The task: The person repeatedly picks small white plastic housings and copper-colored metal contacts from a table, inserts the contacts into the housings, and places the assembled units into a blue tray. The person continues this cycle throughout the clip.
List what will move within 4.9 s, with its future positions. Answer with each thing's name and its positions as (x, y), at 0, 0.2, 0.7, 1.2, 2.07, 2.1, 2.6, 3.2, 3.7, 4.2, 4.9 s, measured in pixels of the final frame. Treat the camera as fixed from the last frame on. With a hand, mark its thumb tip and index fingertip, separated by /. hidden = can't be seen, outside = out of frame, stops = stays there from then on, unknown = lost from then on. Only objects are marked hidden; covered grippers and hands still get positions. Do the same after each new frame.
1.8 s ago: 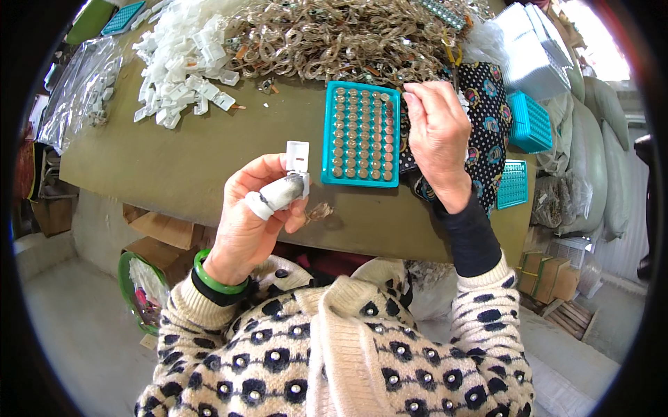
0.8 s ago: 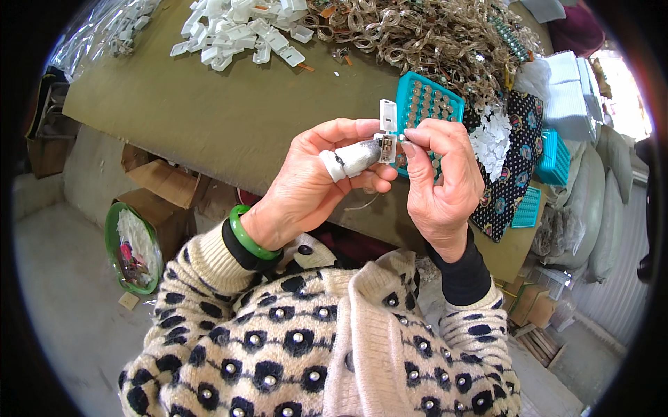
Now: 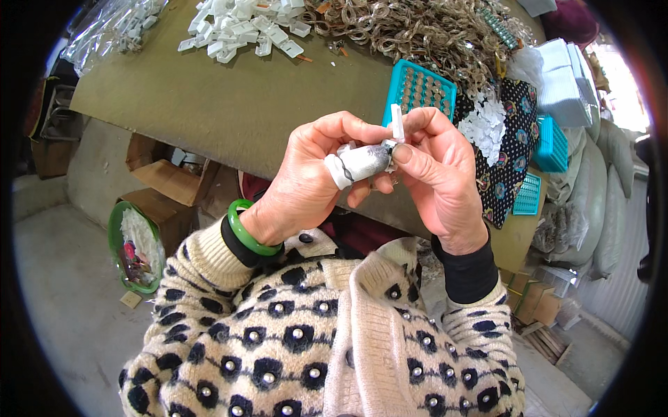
white hinged housing with wire: (396, 133) (389, 133) (383, 144) (370, 137) (356, 133) (360, 137) (374, 151) (380, 158) (378, 163) (387, 172) (368, 148)
small white plastic tab: hidden hidden hidden hidden hidden hidden (472, 157) (395, 156) (385, 156) hidden hidden
left hand: (372, 148)/(379, 134) (367, 148)/(373, 137) (356, 147)/(369, 133) (344, 136)/(351, 126) (333, 131)/(349, 114) (337, 135)/(353, 117) (354, 147)/(373, 127) (358, 142)/(379, 135) (365, 153)/(378, 146) (374, 166)/(381, 161) (363, 138)/(377, 130)
right hand: (399, 149)/(404, 126) (390, 148)/(388, 102) (395, 135)/(402, 118) (371, 151)/(374, 128) (477, 146)/(480, 141) (480, 145)/(482, 141) (472, 161)/(476, 156) (405, 154)/(405, 148) (393, 162)/(390, 155) (395, 170)/(396, 169) (391, 26)/(384, 8)

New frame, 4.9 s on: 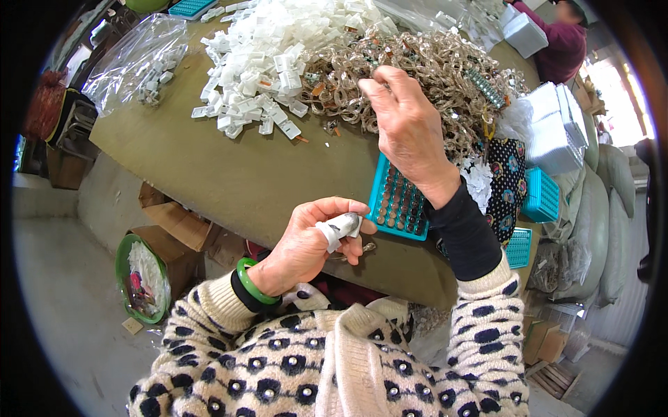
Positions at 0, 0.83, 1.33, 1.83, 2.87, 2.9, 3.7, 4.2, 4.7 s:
white hinged housing with wire: (355, 225) (323, 240) (310, 231) (305, 241) (294, 267) (289, 264) (288, 218) (288, 190) (305, 202)
coiled wire with contact board: hidden (404, 80) (418, 131) (386, 216) (337, 239) (332, 238) (328, 225) (341, 209) (353, 209)
left hand: (350, 216)/(364, 208) (341, 211)/(351, 204) (326, 193)/(345, 170) (339, 196)/(350, 184) (318, 224)/(329, 233) (317, 222)/(328, 229) (249, 149)/(260, 138) (321, 193)/(318, 149) (321, 199)/(331, 174)
right hand: (379, 106)/(372, 90) (414, 78)/(413, 72) (433, 138)/(429, 124) (376, 208)/(374, 184) (343, 242)/(346, 234) (337, 244)/(343, 234) (335, 225)/(331, 219) (349, 215)/(350, 212) (362, 216)/(363, 209)

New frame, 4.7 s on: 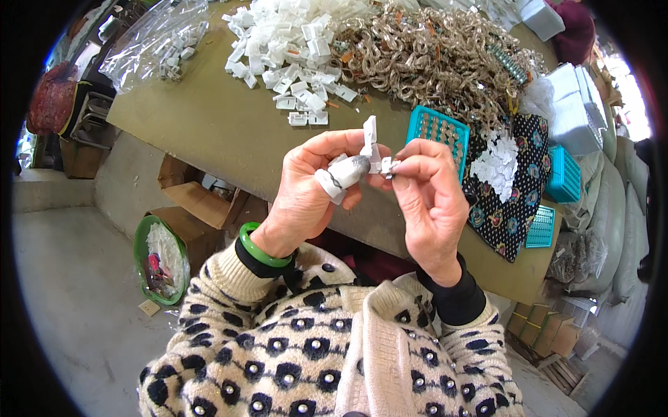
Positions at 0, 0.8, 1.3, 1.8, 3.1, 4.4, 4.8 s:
white hinged housing with wire: (338, 162) (346, 176) (340, 176) hidden (342, 190) (369, 176) (373, 175)
white hinged plastic housing: (372, 144) (382, 161) (379, 157) (374, 153) (386, 176) (396, 171) (403, 166)
coiled wire with contact board: (388, 168) (388, 176) (386, 172) (387, 171) hidden (387, 216) (378, 213)
left hand: (355, 158)/(365, 133) (368, 185)/(373, 157) (371, 183)/(371, 158) (362, 163)/(369, 153) (376, 196)/(379, 177) (383, 174)/(397, 170) (384, 171)/(400, 156)
right hand: (397, 175)/(398, 167) (399, 187)/(399, 181) (394, 194)/(385, 188) (395, 180)/(403, 177) (386, 194)/(384, 174) (474, 147)/(470, 143) (466, 152)/(463, 145)

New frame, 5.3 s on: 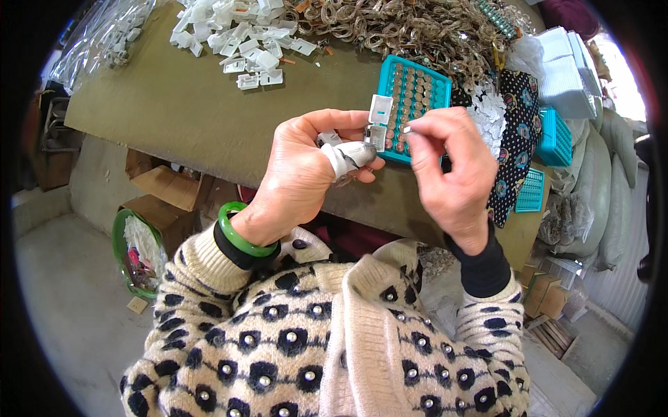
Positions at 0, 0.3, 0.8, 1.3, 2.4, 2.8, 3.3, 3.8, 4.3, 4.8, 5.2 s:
white hinged plastic housing: (378, 123) (382, 128) (372, 140) (391, 129) (378, 125) (378, 127) (372, 114) (387, 135) (379, 148) (362, 163) (365, 160)
coiled wire with contact board: (344, 179) (352, 185) (366, 196) (384, 185) (364, 181) (365, 188) (364, 185) (378, 180) hidden hidden hidden
silver button battery: (407, 129) (393, 138) hidden hidden hidden hidden hidden hidden hidden hidden hidden
silver button battery: hidden hidden hidden (435, 115) (399, 135) (378, 136) hidden hidden hidden hidden hidden
left hand: (370, 142)/(374, 118) (369, 149)/(374, 122) (363, 147)/(367, 135) (363, 139)/(383, 118) (352, 136)/(368, 117) (355, 143)/(369, 127) (352, 137)/(362, 118) (358, 145)/(372, 126) (350, 151)/(362, 138) (344, 153)/(356, 147) (352, 148)/(352, 154)
right hand: (416, 137)/(418, 128) (402, 143)/(396, 127) (450, 118)/(447, 108) (445, 119)/(442, 101) (404, 141)/(401, 123) (385, 137)/(382, 120) (369, 164)/(371, 135) (416, 124)/(422, 85) (397, 135)/(398, 121) (345, 164)/(354, 129) (350, 163)/(363, 136)

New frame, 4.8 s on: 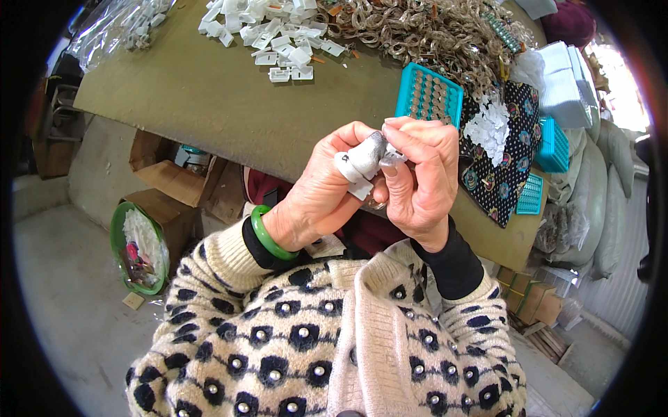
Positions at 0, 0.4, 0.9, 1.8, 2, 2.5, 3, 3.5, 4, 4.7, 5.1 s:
white hinged plastic housing: (391, 154) (392, 153) (385, 146) (397, 164) (397, 160) (403, 160) (397, 157) (389, 156) (376, 150) (373, 159) (359, 151)
coiled wire with contact board: hidden hidden hidden hidden hidden hidden hidden hidden hidden (464, 90) (450, 112)
small white plastic tab: hidden hidden hidden (484, 158) (484, 167) (415, 160) (405, 153) hidden hidden hidden hidden
left hand: (376, 144)/(384, 141) (380, 142)/(378, 148) (361, 139)/(377, 126) (373, 156)/(390, 146) (372, 150)/(391, 137) (382, 137)/(405, 135) (379, 141)/(393, 137) (381, 146)/(387, 142) (375, 133)/(385, 132) (370, 123)/(393, 124) (375, 112)/(385, 113)
right hand: (375, 155)/(387, 123) (379, 154)/(393, 131) (498, 172)/(501, 162) (483, 162)/(488, 157) (489, 166)/(489, 166) (416, 159)/(423, 156) (408, 157)/(414, 153) (400, 168)/(403, 159) (474, 67)/(481, 68) (483, 74)/(481, 64) (438, 117)/(444, 104)

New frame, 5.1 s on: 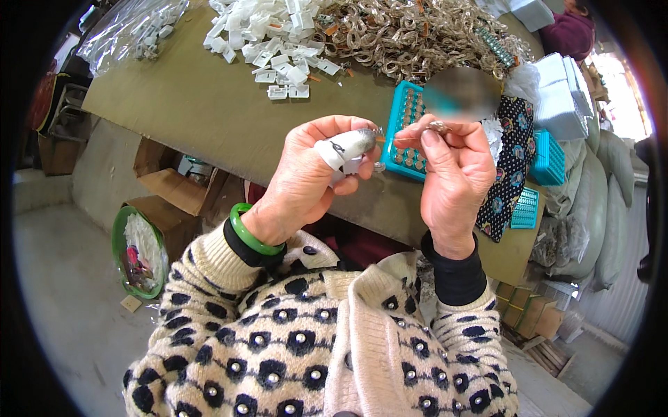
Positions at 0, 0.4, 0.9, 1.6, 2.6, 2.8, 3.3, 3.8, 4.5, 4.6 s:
white hinged plastic housing: hidden hidden hidden hidden (375, 147) (367, 140) (369, 133) (378, 132) stops
coiled wire with contact board: (436, 128) (392, 156) (421, 183) (389, 167) (406, 169) (403, 159) (391, 190) (387, 192) (386, 148) (386, 148)
left hand: (365, 130)/(374, 131) (365, 151)/(372, 142) (364, 158)/(362, 154) (286, 104)/(291, 89) (353, 163)/(370, 147) (351, 150)/(367, 132) (346, 143)/(363, 126) (366, 153)/(368, 129) (377, 154)/(368, 137) (377, 152)/(366, 136)
right hand: (425, 133)/(432, 121) (395, 162)/(394, 146) (391, 167)/(392, 156) (390, 161)/(395, 153) (413, 124)/(403, 125) (408, 131)/(406, 122) (396, 157)/(403, 152) (390, 163)/(391, 156) (395, 172)/(392, 159) (393, 173)/(391, 159)

